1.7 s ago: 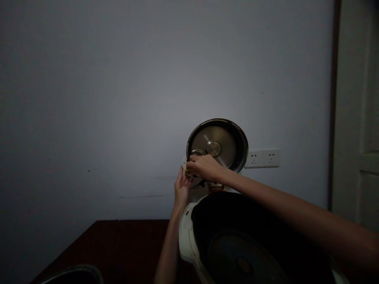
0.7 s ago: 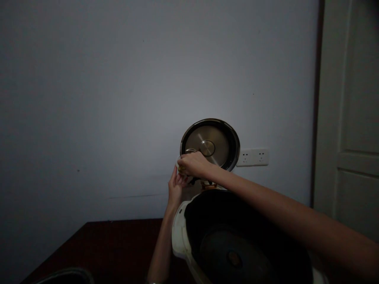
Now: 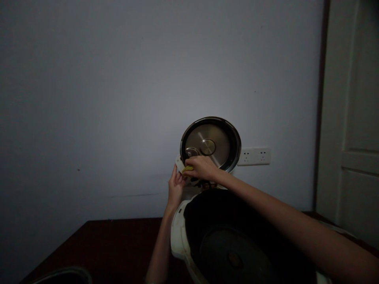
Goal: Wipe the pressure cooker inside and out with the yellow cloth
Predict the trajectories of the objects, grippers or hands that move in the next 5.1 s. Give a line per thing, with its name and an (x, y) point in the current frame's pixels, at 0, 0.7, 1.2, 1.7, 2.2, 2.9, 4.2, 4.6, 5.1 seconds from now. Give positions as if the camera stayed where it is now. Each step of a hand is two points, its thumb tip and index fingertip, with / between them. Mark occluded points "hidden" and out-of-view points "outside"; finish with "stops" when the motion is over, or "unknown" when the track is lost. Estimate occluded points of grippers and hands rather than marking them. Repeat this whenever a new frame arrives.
yellow cloth: (188, 169) (189, 168) (190, 169) (190, 169) (193, 167) (191, 170) (195, 161) (194, 171) (216, 174)
right hand: (186, 172)/(189, 169) (185, 171)/(188, 167) (187, 172)/(187, 170) (185, 170)/(187, 169) (190, 168)/(191, 167) (189, 174)/(190, 169) (194, 157)/(193, 152) (195, 173)/(193, 171) (215, 172)/(211, 171)

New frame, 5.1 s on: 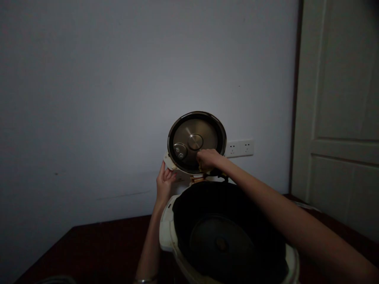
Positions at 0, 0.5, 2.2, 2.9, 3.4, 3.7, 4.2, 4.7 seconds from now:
yellow cloth: (204, 168) (219, 156) (303, 184) (376, 263) hidden hidden hidden (161, 194)
left hand: (176, 177)/(164, 160) (173, 176)/(163, 161) (164, 175)/(158, 165) (350, 247)/(303, 220) unknown
right hand: (203, 166)/(199, 166) (208, 144)/(210, 143) (304, 161)/(299, 159) (347, 209)/(327, 189) unknown

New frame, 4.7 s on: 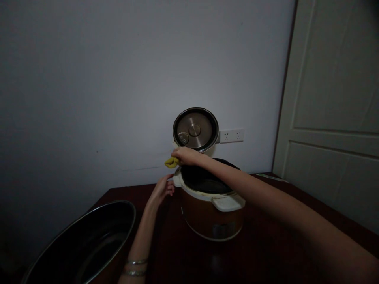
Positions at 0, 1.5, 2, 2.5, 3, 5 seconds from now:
yellow cloth: (173, 162) (170, 179) (195, 187) (230, 207) (250, 209) (233, 183)
left hand: (173, 175)/(176, 176) (181, 188)/(179, 184) (182, 187)/(181, 178) stops
right hand: (179, 160)/(175, 161) (179, 179)/(176, 180) (208, 187)/(196, 187) (246, 214)/(219, 210) (268, 219)/(239, 208) (241, 192)/(231, 190)

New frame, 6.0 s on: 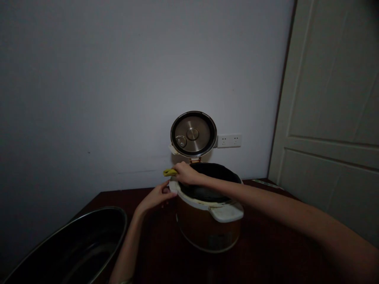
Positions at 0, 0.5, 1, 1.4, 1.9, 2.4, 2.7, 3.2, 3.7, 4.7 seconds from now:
yellow cloth: (171, 172) (202, 204) (219, 168) (226, 154) (221, 165) (236, 192) (225, 200) (279, 185) (282, 243) (282, 243)
right hand: (175, 177)/(174, 176) (213, 202)/(197, 205) unknown

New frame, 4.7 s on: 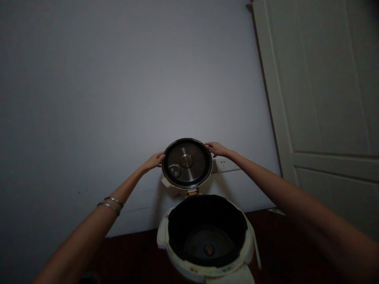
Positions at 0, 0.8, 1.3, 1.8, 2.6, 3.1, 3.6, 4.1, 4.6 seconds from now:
pressure cooker lid: (187, 163) (190, 164) (197, 174) (203, 199) (206, 222) stops
left hand: (168, 155)/(169, 154) (168, 159)/(170, 152) (169, 181)/(175, 168) (171, 221)/(181, 194) (169, 252)/(185, 213) (170, 254)/(189, 215) (171, 256)/(189, 216) (171, 257)/(188, 216) (160, 216)/(168, 201)
right hand: (205, 148)/(203, 148) (213, 152)/(208, 150) (230, 171)/(221, 162) (244, 197)/(232, 187) (245, 221)/(235, 208) (247, 219)/(236, 206) (186, 198)/(197, 187) (191, 198)/(201, 198) (191, 200)/(202, 199)

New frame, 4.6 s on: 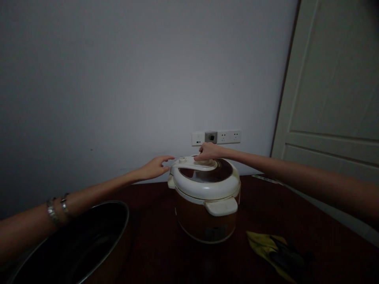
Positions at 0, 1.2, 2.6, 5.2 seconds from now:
yellow cloth: (276, 253) (276, 253) (276, 253) (276, 262)
pressure cooker: (206, 203) (206, 203) (204, 202) (214, 202)
left hand: (170, 168)/(176, 159) (161, 177)/(170, 165) (202, 156)/(196, 158) (199, 152)/(190, 162)

